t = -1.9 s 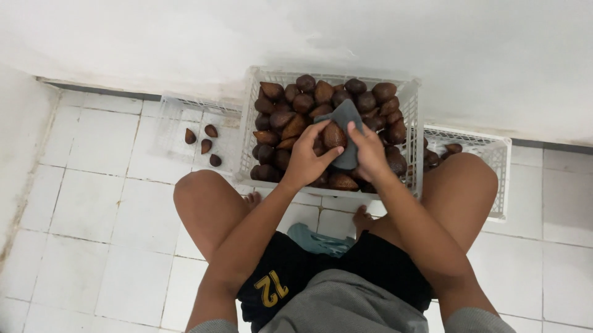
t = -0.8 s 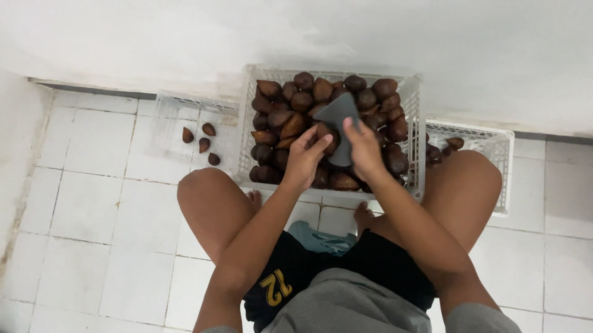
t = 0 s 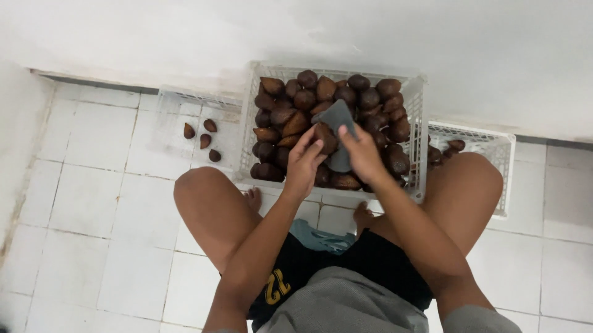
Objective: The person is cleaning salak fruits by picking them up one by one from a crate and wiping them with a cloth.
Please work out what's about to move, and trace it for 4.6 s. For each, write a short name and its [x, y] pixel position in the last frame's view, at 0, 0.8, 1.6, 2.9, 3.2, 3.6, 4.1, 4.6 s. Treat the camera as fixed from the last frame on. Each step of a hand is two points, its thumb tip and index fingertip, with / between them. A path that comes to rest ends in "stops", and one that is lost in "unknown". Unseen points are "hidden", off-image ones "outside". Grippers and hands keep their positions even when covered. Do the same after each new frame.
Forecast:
grey cloth: [338, 130] [349, 147] [349, 141] [335, 147] [357, 138] [337, 146] [355, 137] [346, 145]
left hand: [322, 140]/[317, 124] [320, 143]/[322, 127] [319, 145]/[316, 135] [327, 148]/[316, 127] [321, 142]/[314, 124] [333, 151]/[319, 130] [322, 141]/[314, 125] [321, 150]/[317, 133]
right hand: [341, 132]/[336, 122] [354, 141]/[351, 124] [364, 130]/[357, 124] [335, 148]/[331, 132] [374, 132]/[373, 121] [337, 149]/[334, 135] [352, 143]/[355, 129] [351, 139]/[347, 130]

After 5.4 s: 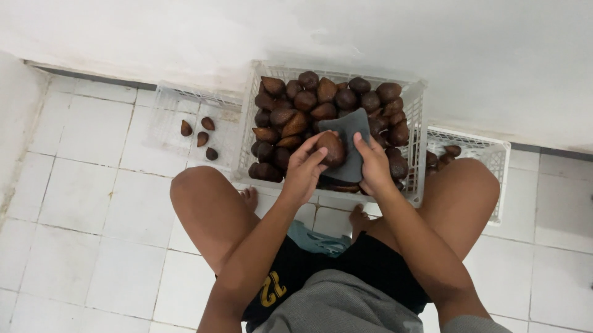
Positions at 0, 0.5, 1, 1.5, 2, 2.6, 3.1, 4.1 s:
brown salak fruit: [331, 150] [320, 143] [315, 136] [316, 140] [327, 145] [319, 143] [319, 140] hidden
grey cloth: [349, 145] [336, 147] [350, 144] [347, 139] [344, 145] [343, 154] [365, 138] [325, 147]
left hand: [327, 146]/[329, 129] [320, 145]/[323, 130] [316, 136]/[311, 121] [308, 135]/[312, 125] [325, 147]/[325, 133] [316, 138]/[320, 126] [308, 134]/[316, 121] [319, 141]/[317, 128]
right hand: [360, 135]/[351, 129] [333, 153]/[339, 127] [340, 154]/[347, 134] [369, 129]/[356, 124] [345, 149]/[345, 133] [343, 170]/[344, 140] [387, 133]/[383, 124] [319, 157]/[325, 134]

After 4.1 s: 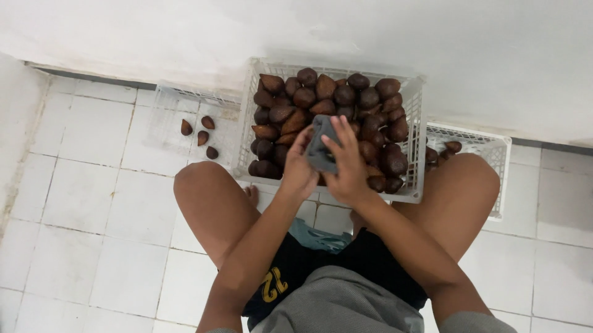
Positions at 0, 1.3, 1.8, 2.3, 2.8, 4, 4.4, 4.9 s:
brown salak fruit: hidden [327, 138] [323, 151] [332, 147] [325, 153] [325, 137] [329, 145] [323, 138]
grey cloth: [322, 144] [355, 136] [343, 146] [356, 144] [343, 149] [368, 135] [350, 142] [346, 146]
left hand: [317, 139]/[315, 126] [328, 146]/[322, 119] [342, 159]/[325, 135] [335, 157]/[326, 134] [334, 157]/[327, 139] [328, 145]/[311, 122] [335, 151]/[324, 133] [319, 141]/[320, 126]
right hand: [318, 155]/[322, 131] [377, 127]/[361, 122] [341, 152]/[337, 129] [380, 132]/[364, 136] [344, 147]/[341, 126] [391, 133]/[381, 119] [361, 140]/[357, 129] [346, 150]/[342, 127]

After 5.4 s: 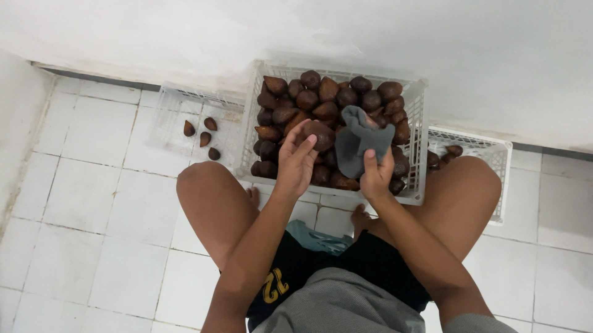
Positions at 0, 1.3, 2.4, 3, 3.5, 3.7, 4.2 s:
brown salak fruit: [318, 136] [321, 139] [332, 150] [326, 141] [341, 146] [327, 138] [342, 148]
left hand: [315, 134]/[310, 118] [319, 135]/[316, 125] [337, 155]/[333, 143] [330, 145]/[326, 127] [344, 158]/[335, 135] [333, 147]/[323, 129] [349, 163]/[339, 139]
right hand: [370, 149]/[363, 133] [362, 145]/[357, 129] [351, 147]/[343, 129] [350, 153]/[346, 142] [388, 126]/[369, 134] [386, 146]/[376, 141] [378, 125]/[360, 130]

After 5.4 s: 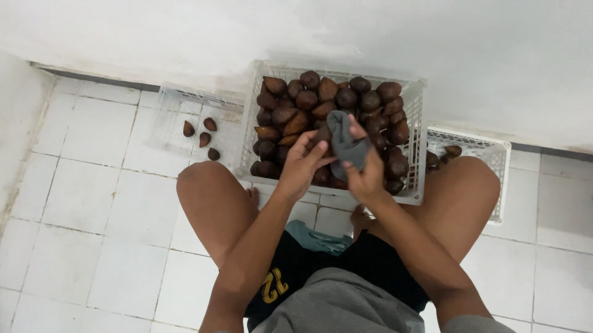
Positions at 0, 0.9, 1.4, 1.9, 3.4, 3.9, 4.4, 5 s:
grey cloth: [347, 144] [333, 143] [345, 141] [359, 137] [356, 137] [336, 145] [354, 139] [366, 132]
left hand: [324, 142]/[327, 132] [325, 146]/[319, 129] [322, 136]/[323, 121] [314, 133]/[325, 125] [329, 144]/[325, 122] [335, 150]/[330, 134] [322, 138]/[320, 123] [319, 141]/[322, 123]
right hand: [342, 161]/[348, 125] [330, 154]/[336, 121] [338, 152]/[340, 139] [382, 128]/[365, 129] [376, 132]/[362, 133] [336, 156]/[334, 126] [349, 146]/[350, 139] [385, 131]/[375, 130]

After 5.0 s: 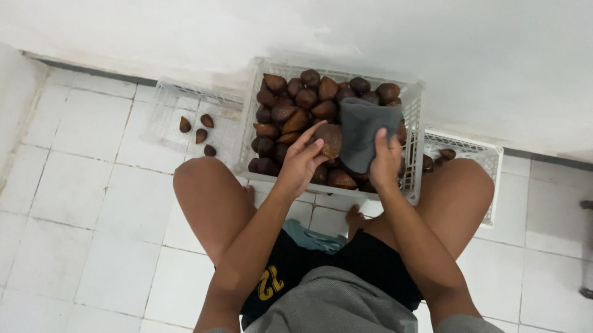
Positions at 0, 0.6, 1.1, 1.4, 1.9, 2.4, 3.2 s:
grey cloth: [367, 132] [347, 138] [375, 130] [377, 131] [378, 131] [373, 132] [352, 138]
left hand: [321, 140]/[324, 122] [333, 149]/[329, 128] [327, 140]/[324, 119] [326, 139]/[323, 120] [329, 145]/[321, 118] [328, 144]/[324, 119] [336, 156]/[331, 122]
right hand: [386, 131]/[375, 130] [353, 131]/[348, 138] [406, 121]/[390, 116] [408, 121]/[391, 118] [409, 119]/[389, 122] [403, 122]/[387, 121] [360, 133]/[351, 127]

